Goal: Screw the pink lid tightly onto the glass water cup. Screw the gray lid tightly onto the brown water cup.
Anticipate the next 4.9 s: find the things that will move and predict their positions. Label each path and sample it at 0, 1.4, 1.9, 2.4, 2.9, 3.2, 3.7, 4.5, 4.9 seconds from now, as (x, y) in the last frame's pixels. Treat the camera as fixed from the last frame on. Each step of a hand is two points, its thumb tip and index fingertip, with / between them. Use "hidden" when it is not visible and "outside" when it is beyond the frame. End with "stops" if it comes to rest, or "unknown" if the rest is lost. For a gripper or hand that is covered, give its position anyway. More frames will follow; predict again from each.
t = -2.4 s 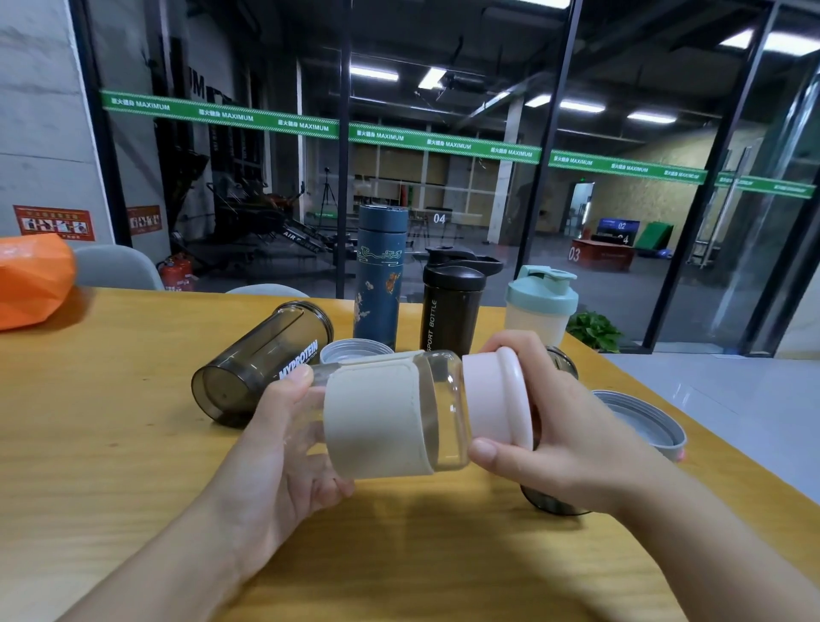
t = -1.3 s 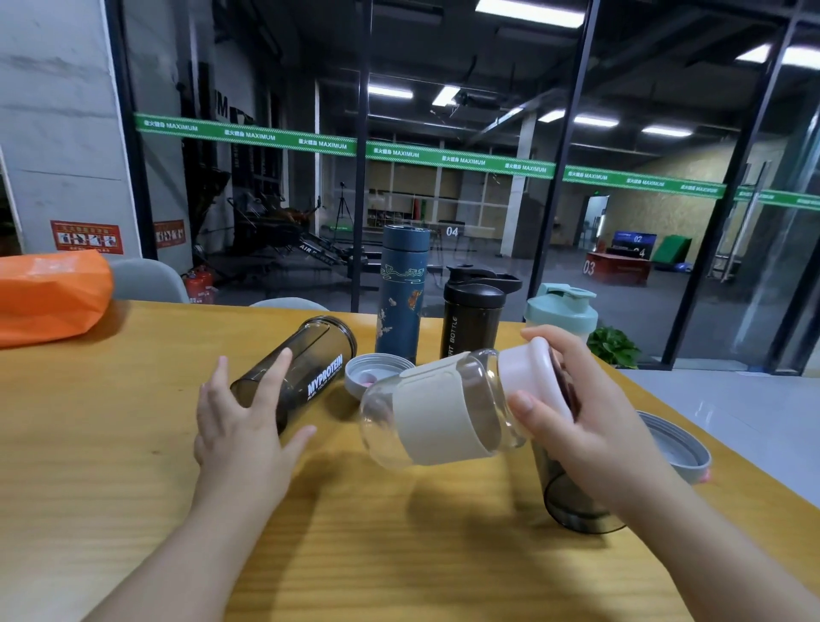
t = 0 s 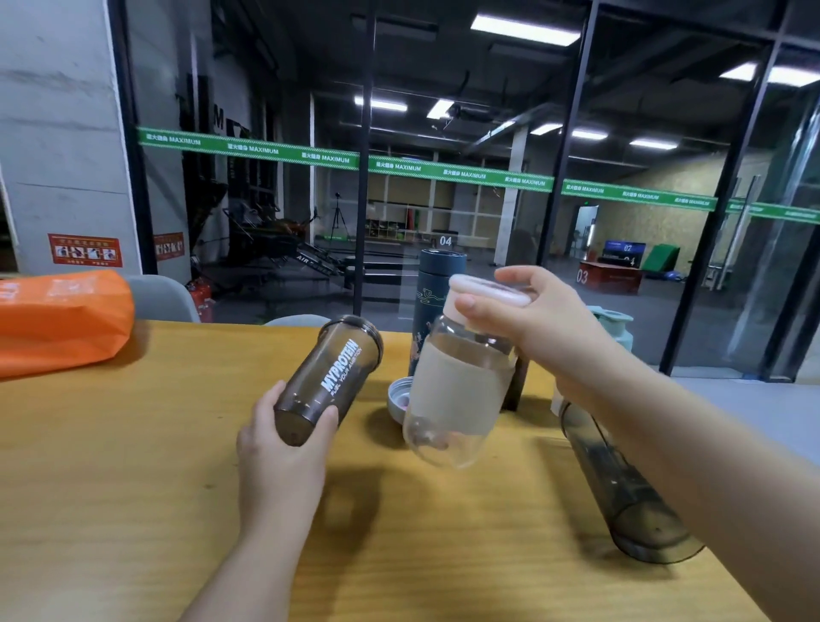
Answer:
glass cup with pale sleeve and pink lid: (463, 375) (363, 349) (362, 349) (409, 348) stops
brown translucent MYPROTEIN shaker cup: (328, 378) (280, 360) (283, 358) (322, 369) (319, 370) (344, 375) (402, 384) (491, 408) (512, 417)
gray shaker lid with pink flip cap: (401, 399) (401, 399) (401, 399) (420, 405) (423, 405) (471, 377) (588, 375) (644, 382) (651, 385)
left hand: (331, 405)/(285, 373) (259, 383)/(236, 389) (236, 393)/(226, 396) (253, 391)/(263, 388) (243, 393)/(256, 398) (257, 390)/(286, 393) (301, 393)/(337, 394) (370, 386)/(418, 402) (388, 389)/(449, 415)
right hand: (455, 294)/(492, 261) (342, 298)/(390, 282) (355, 322)/(391, 290) (425, 381)/(447, 392) (453, 410)/(451, 415) (494, 403)/(480, 396) (581, 384)/(548, 386) (629, 384)/(615, 330) (611, 408)/(633, 341)

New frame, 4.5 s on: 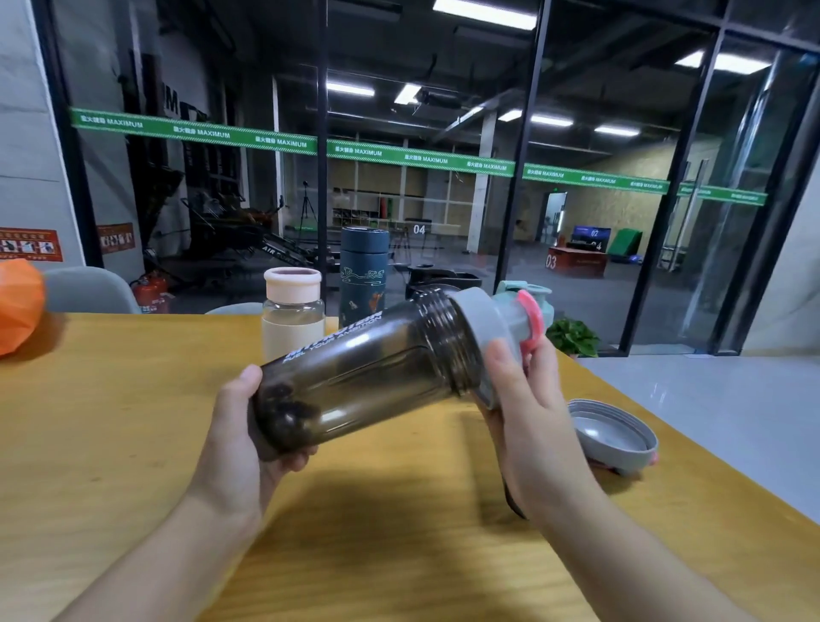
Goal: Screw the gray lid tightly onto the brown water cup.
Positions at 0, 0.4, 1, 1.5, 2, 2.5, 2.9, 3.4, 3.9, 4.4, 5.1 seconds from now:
brown translucent MYPROTEIN shaker cup: (359, 377) (368, 384) (363, 389) (366, 400) (405, 400) (403, 420) (373, 451) (347, 436) (329, 430) (343, 438) (348, 437)
gray shaker lid with pink flip cap: (493, 340) (490, 341) (489, 355) (490, 358) (497, 309) (393, 270) (299, 324) (268, 339) (236, 376) (230, 397) (231, 396)
left hand: (256, 363)/(310, 378) (273, 365)/(333, 388) (283, 339)/(320, 384) (302, 361)/(326, 407) (343, 391)/(388, 465) (356, 361)/(324, 313) (313, 342)/(322, 316) (295, 353)/(298, 332) (238, 355)/(280, 364) (233, 378)/(262, 382) (235, 370)/(253, 376)
right hand: (486, 344)/(502, 296) (468, 369)/(507, 304) (465, 401)/(502, 319) (463, 399)/(483, 322) (451, 379)/(521, 290) (371, 353)/(416, 270) (285, 413)/(345, 280) (301, 470)/(359, 331) (341, 511)/(379, 396) (369, 504)/(400, 405) (392, 493)/(392, 411)

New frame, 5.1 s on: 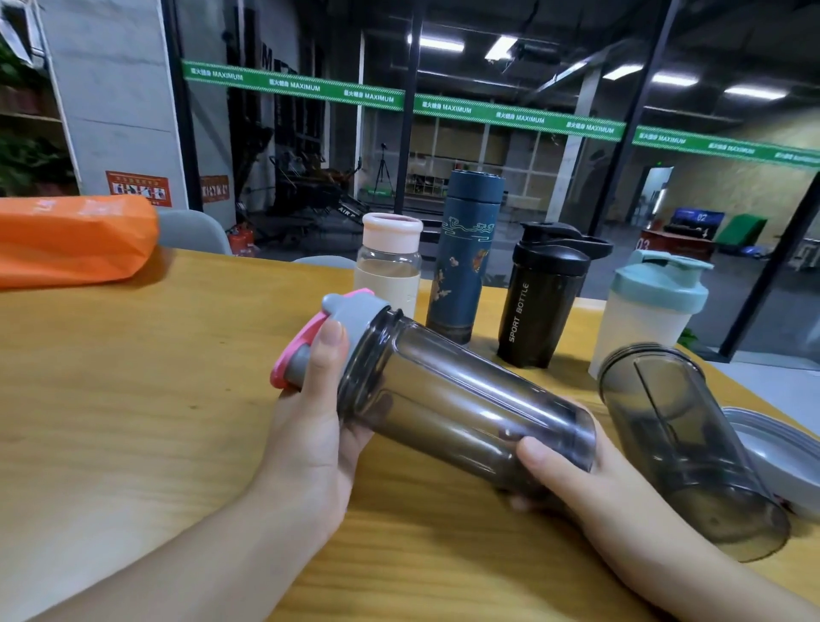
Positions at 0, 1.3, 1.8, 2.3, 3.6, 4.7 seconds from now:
brown translucent MYPROTEIN shaker cup: (468, 410) (476, 401) (478, 401) (484, 392) (479, 422) (486, 405)
gray shaker lid with pink flip cap: (337, 344) (334, 334) (328, 336) (337, 317) (336, 369) (337, 373)
left hand: (348, 314)/(356, 325) (336, 316)/(360, 325) (332, 308)/(363, 333) (352, 306)/(364, 298) (366, 402)/(373, 292) (368, 396)/(381, 318)
right hand: (547, 496)/(509, 387) (525, 547)/(553, 376) (499, 488)/(566, 363) (539, 546)/(552, 366) (571, 508)/(525, 371) (577, 465)/(530, 380)

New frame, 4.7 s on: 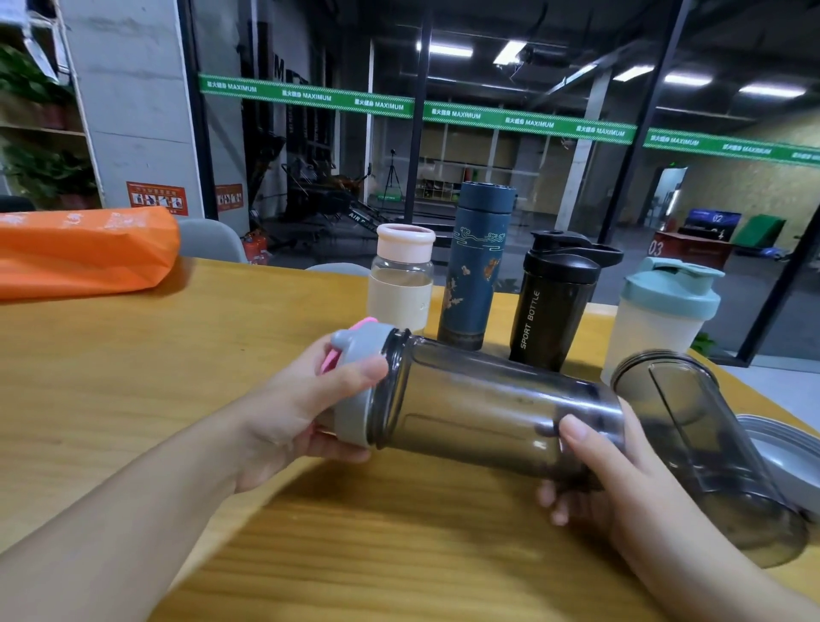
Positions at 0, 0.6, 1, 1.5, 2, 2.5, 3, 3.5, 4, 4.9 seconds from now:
brown translucent MYPROTEIN shaker cup: (500, 410) (499, 422) (499, 419) (491, 420) (482, 407) (476, 416) (467, 410) (451, 418) (464, 419) (457, 411)
gray shaker lid with pink flip cap: (359, 380) (369, 369) (364, 368) (363, 365) (345, 368) (345, 369) (337, 373) (331, 382) (342, 382) (334, 378)
left hand: (390, 403)/(398, 327) (392, 428)/(399, 303) (394, 415)/(395, 303) (382, 429)/(394, 295) (371, 386)/(381, 313) (365, 416)/(380, 308) (357, 394)/(372, 322) (353, 390)/(372, 343) (363, 396)/(375, 335) (344, 346)/(361, 337)

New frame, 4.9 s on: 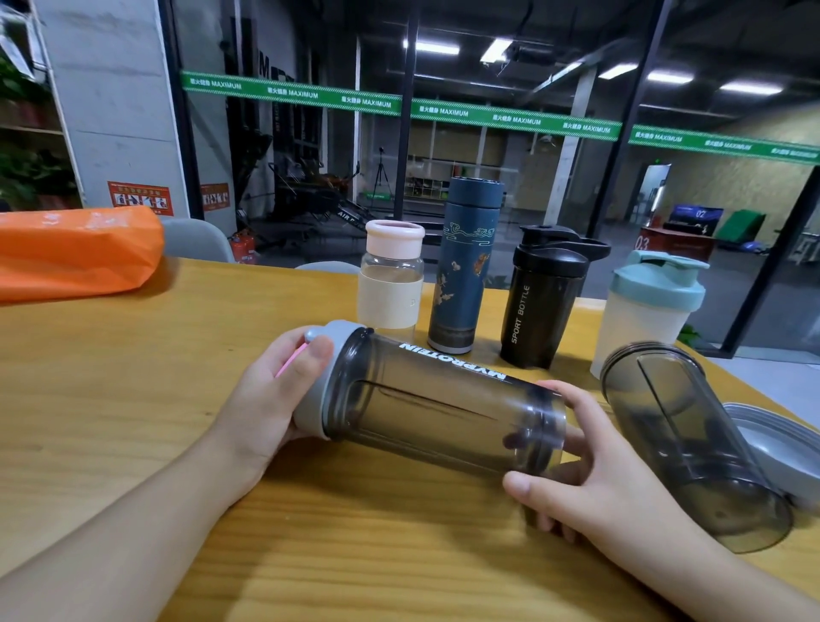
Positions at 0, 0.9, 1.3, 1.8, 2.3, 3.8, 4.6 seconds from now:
gray shaker lid with pink flip cap: (323, 376) (337, 362) (325, 363) (335, 357) (324, 361) (313, 361) (325, 359)
left hand: (332, 342)/(351, 334) (345, 334)/(352, 310) (337, 333)/(350, 312) (342, 336)/(355, 302) (333, 328)/(352, 307) (316, 327)/(348, 312) (340, 328)/(350, 305)
right hand: (508, 503)/(523, 375) (501, 484)/(543, 351) (518, 487)/(528, 382) (552, 437)/(512, 401) (506, 510)/(533, 365) (497, 506)/(525, 387) (481, 498)/(544, 349)

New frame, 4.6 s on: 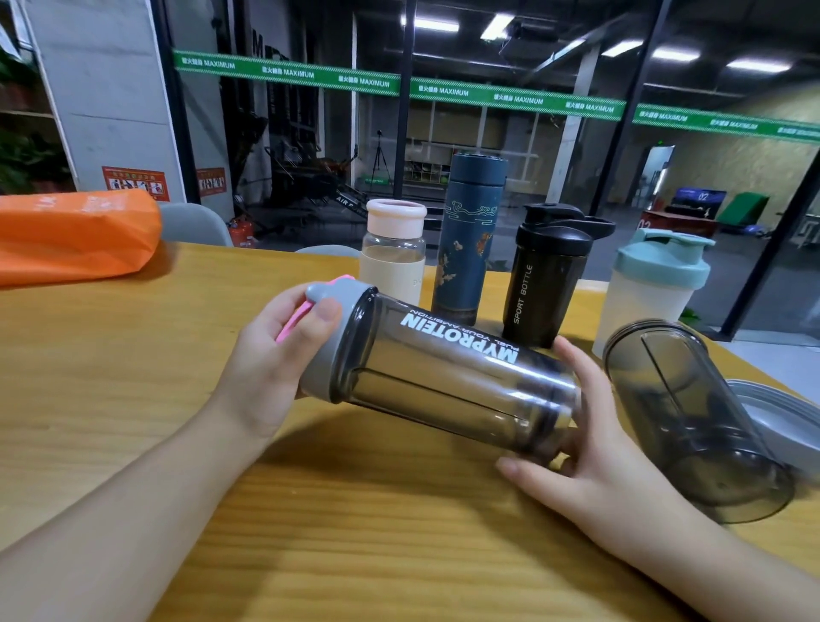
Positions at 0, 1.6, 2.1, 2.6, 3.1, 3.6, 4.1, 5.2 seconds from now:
brown translucent MYPROTEIN shaker cup: (459, 375) (467, 385) (479, 386) (481, 387) (482, 389) (490, 359) (464, 345) (396, 336)
gray shaker lid with pink flip cap: (331, 336) (336, 351) (346, 343) (350, 334) (351, 349) (393, 277) (398, 233) (401, 227)
left hand: (346, 303)/(354, 283) (347, 311)/(384, 324) (366, 318)/(384, 295) (372, 321)/(379, 281) (368, 317)/(385, 314) (390, 317)/(361, 273) (466, 360)/(427, 305) (412, 329)/(349, 235)
right hand: (487, 470)/(550, 325) (531, 471)/(552, 346) (561, 419)/(525, 389) (554, 362)/(527, 384) (551, 406)/(548, 361) (568, 358)/(522, 372) (557, 351)/(477, 394) (540, 372)/(543, 336)

